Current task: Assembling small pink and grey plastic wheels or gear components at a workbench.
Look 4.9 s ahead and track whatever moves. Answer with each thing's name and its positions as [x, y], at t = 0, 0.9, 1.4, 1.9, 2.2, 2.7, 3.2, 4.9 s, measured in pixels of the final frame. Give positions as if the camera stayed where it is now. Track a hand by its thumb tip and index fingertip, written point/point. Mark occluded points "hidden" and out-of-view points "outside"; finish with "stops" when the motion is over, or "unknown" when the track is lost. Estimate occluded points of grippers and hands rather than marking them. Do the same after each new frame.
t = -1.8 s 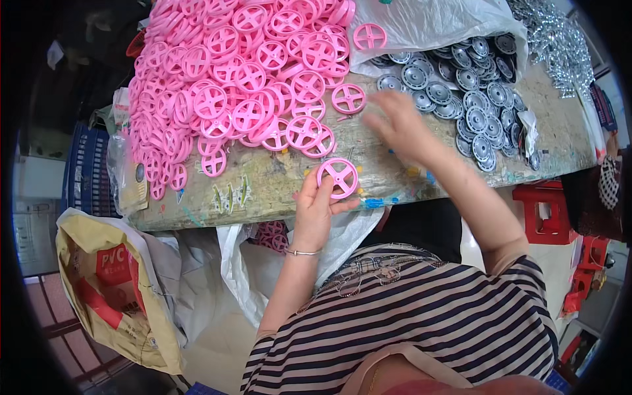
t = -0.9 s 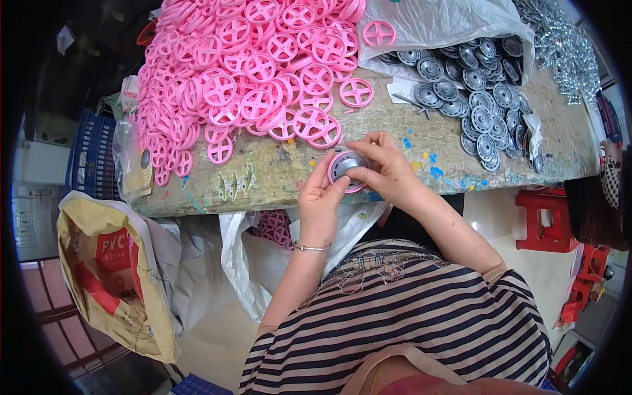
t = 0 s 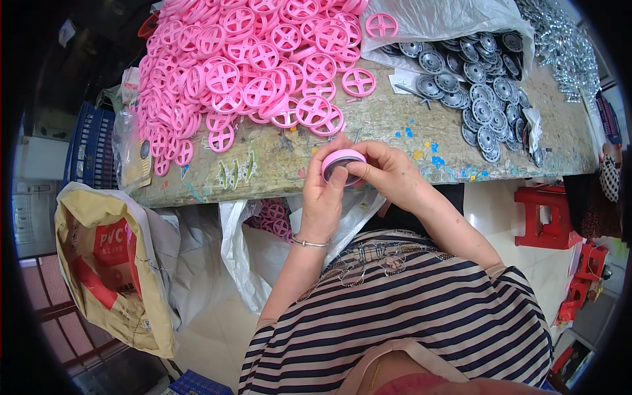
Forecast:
pink spoked wheel: [313, 111] [313, 107] [348, 168] [346, 162] [346, 150] [346, 163] [324, 185] hidden
grey hubcap disc: hidden hidden hidden [453, 75] [351, 150] [347, 165] [326, 186] hidden
pink spoked wheel: [327, 120] [327, 120] [327, 120] [327, 120] [327, 120] [327, 120] [327, 120] [337, 156]
left hand: [341, 164]/[340, 142] [272, 223]/[261, 211] [344, 161]/[344, 147] [333, 160]/[343, 149] [341, 157]/[342, 140] [341, 170]/[340, 147] [314, 187]/[312, 168] [336, 164]/[339, 154]
right hand: [352, 168]/[348, 160] [310, 124]/[312, 92] [367, 153]/[360, 159] [449, 75]/[447, 69] [365, 146]/[358, 124] [354, 166]/[348, 155] [339, 169]/[338, 158] [422, 69]/[422, 61]

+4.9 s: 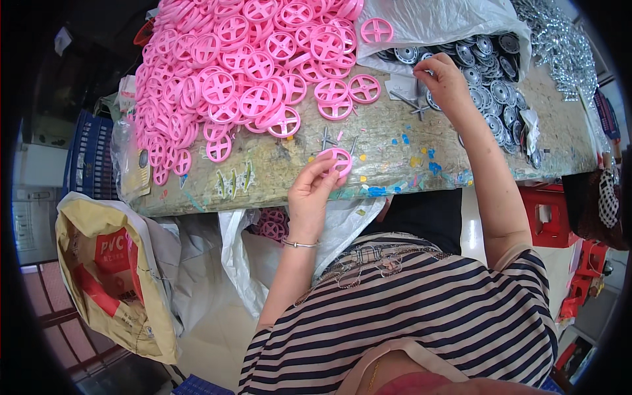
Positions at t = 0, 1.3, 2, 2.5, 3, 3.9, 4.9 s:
pink spoked wheel: [334, 165] [342, 160] [339, 181] [279, 236] hidden hidden hidden
grey hubcap disc: [431, 67] [346, 162] [340, 183] [281, 237] hidden hidden hidden
pink spoked wheel: [363, 89] [363, 89] [363, 89] [364, 85] [346, 168] [344, 165] [270, 232]
grey hubcap disc: hidden hidden hidden hidden hidden [346, 165] [271, 233]
left hand: [333, 173]/[336, 163] [336, 170]/[336, 151] [328, 190]/[326, 171] [264, 231]/[257, 222] [329, 167]/[335, 157] [341, 172]/[340, 152] [263, 229]/[257, 225]
right hand: [418, 75]/[418, 66] [352, 161]/[344, 135] [344, 180]/[342, 170] [362, 97]/[365, 76] [367, 137]/[365, 139] [358, 163]/[346, 141] [366, 116]/[365, 108]

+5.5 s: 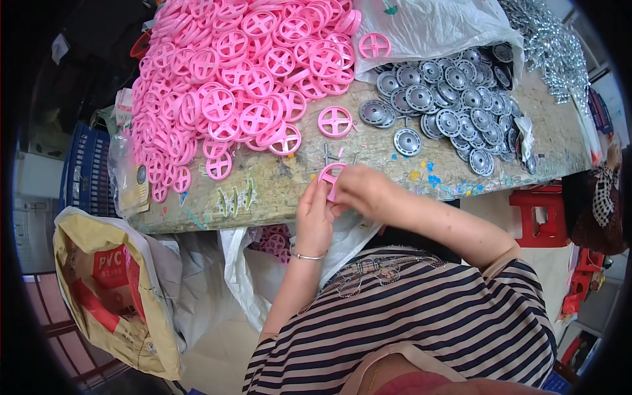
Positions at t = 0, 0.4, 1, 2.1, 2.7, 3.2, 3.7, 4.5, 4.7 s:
pink spoked wheel: [335, 182] [338, 186] [335, 181] [357, 193] [276, 249] hidden hidden hidden hidden
grey hubcap disc: [374, 112] [372, 111] [379, 154] [352, 203] [279, 250] hidden hidden hidden hidden
pink spoked wheel: [335, 121] [335, 121] [335, 121] [335, 121] [335, 120] [330, 183] [334, 189] [337, 210] [277, 234]
grey hubcap disc: hidden hidden [386, 113] [386, 113] [386, 113] [386, 113] [379, 111] [338, 213] [279, 235]
left hand: [317, 185]/[327, 172] [324, 186]/[334, 175] [319, 182]/[329, 169] [347, 197]/[349, 178] [267, 245]/[263, 237] [319, 186]/[326, 171] [325, 189]/[330, 177] [324, 212]/[324, 194] [266, 232]/[267, 222]
right hand: [341, 193]/[340, 181] [373, 115]/[377, 95] [382, 152]/[374, 128] [360, 197]/[353, 186] [340, 142]/[339, 126] [348, 184]/[349, 175] [378, 122]/[378, 105] [349, 204]/[349, 195] [377, 154]/[374, 146]

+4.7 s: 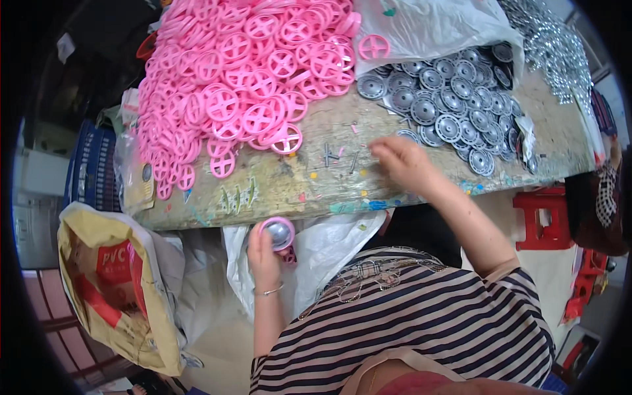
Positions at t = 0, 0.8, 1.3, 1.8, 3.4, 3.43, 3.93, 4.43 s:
pink spoked wheel: hidden hidden [330, 113] [330, 174] [342, 175] [342, 175] [344, 187] [279, 250]
grey hubcap disc: hidden hidden hidden [372, 93] [344, 175] [343, 175] [345, 190] [281, 249]
left hand: [266, 232]/[268, 222] [308, 232]/[313, 228] [321, 203]/[322, 186] [319, 178]/[327, 168] [334, 180]/[335, 164] [335, 180]/[335, 164] [334, 193]/[336, 174] [268, 244]/[269, 234]
right hand: [375, 154]/[372, 147] [336, 75]/[339, 45] [330, 134]/[325, 91] [367, 102]/[371, 78] [354, 158]/[356, 148] [352, 164]/[354, 152] [345, 188]/[342, 179] [341, 167]/[337, 158]

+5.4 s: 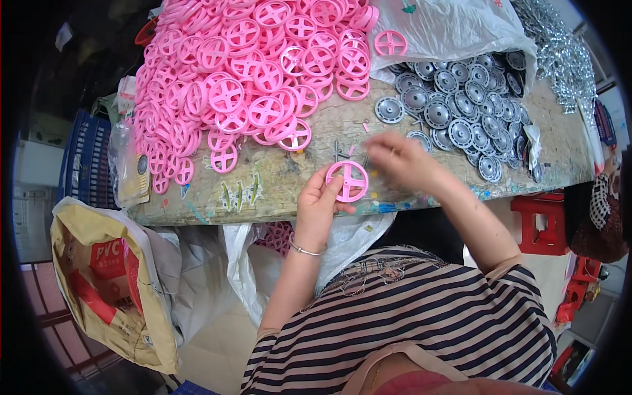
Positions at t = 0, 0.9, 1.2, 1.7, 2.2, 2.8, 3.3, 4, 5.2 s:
pink spoked wheel: [347, 182] [347, 179] [353, 181] [292, 230] hidden hidden hidden hidden hidden
grey hubcap disc: [389, 110] [351, 179] [354, 184] [294, 232] hidden hidden hidden hidden hidden
pink spoked wheel: hidden hidden hidden hidden [355, 100] [342, 175] [340, 173] [355, 193] [352, 197]
grey hubcap disc: hidden hidden hidden hidden hidden [409, 96] [369, 156] [362, 168] [353, 200]
left hand: [339, 178]/[340, 163] [349, 190]/[329, 159] [344, 187]/[338, 165] [281, 225]/[282, 215] [302, 218]/[307, 212] [340, 177]/[342, 170] [354, 190]/[322, 151] [354, 194]/[362, 179] [337, 199]/[344, 181]
right hand: [373, 153]/[367, 145] [361, 174]/[352, 154] [357, 182]/[354, 171] [365, 158]/[363, 152] [358, 99]/[363, 99] [412, 101]/[415, 80] [375, 158]/[367, 135] [369, 166]/[357, 145] [359, 193]/[350, 180]

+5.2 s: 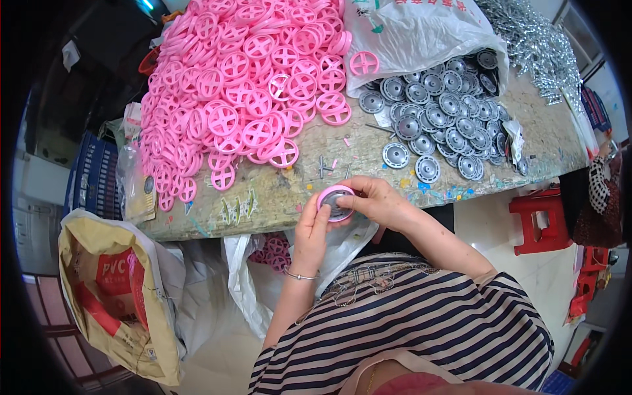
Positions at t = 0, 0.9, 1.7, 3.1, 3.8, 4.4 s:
pink spoked wheel: [331, 103] [312, 134] [330, 215] [313, 220] [331, 219] [277, 263]
grey hubcap disc: [372, 102] [372, 102] [374, 102] [331, 214] [335, 221] [279, 264]
left hand: [323, 206]/[328, 191] [290, 219]/[289, 206] [330, 220]/[333, 208] [326, 215]/[313, 196] [327, 217]/[333, 201] [272, 260]/[264, 251]
right hand: [340, 199]/[333, 189] [326, 141]/[330, 138] [372, 108]/[380, 89] [340, 208]/[331, 191] [344, 216]/[339, 204] [336, 148]/[335, 138]

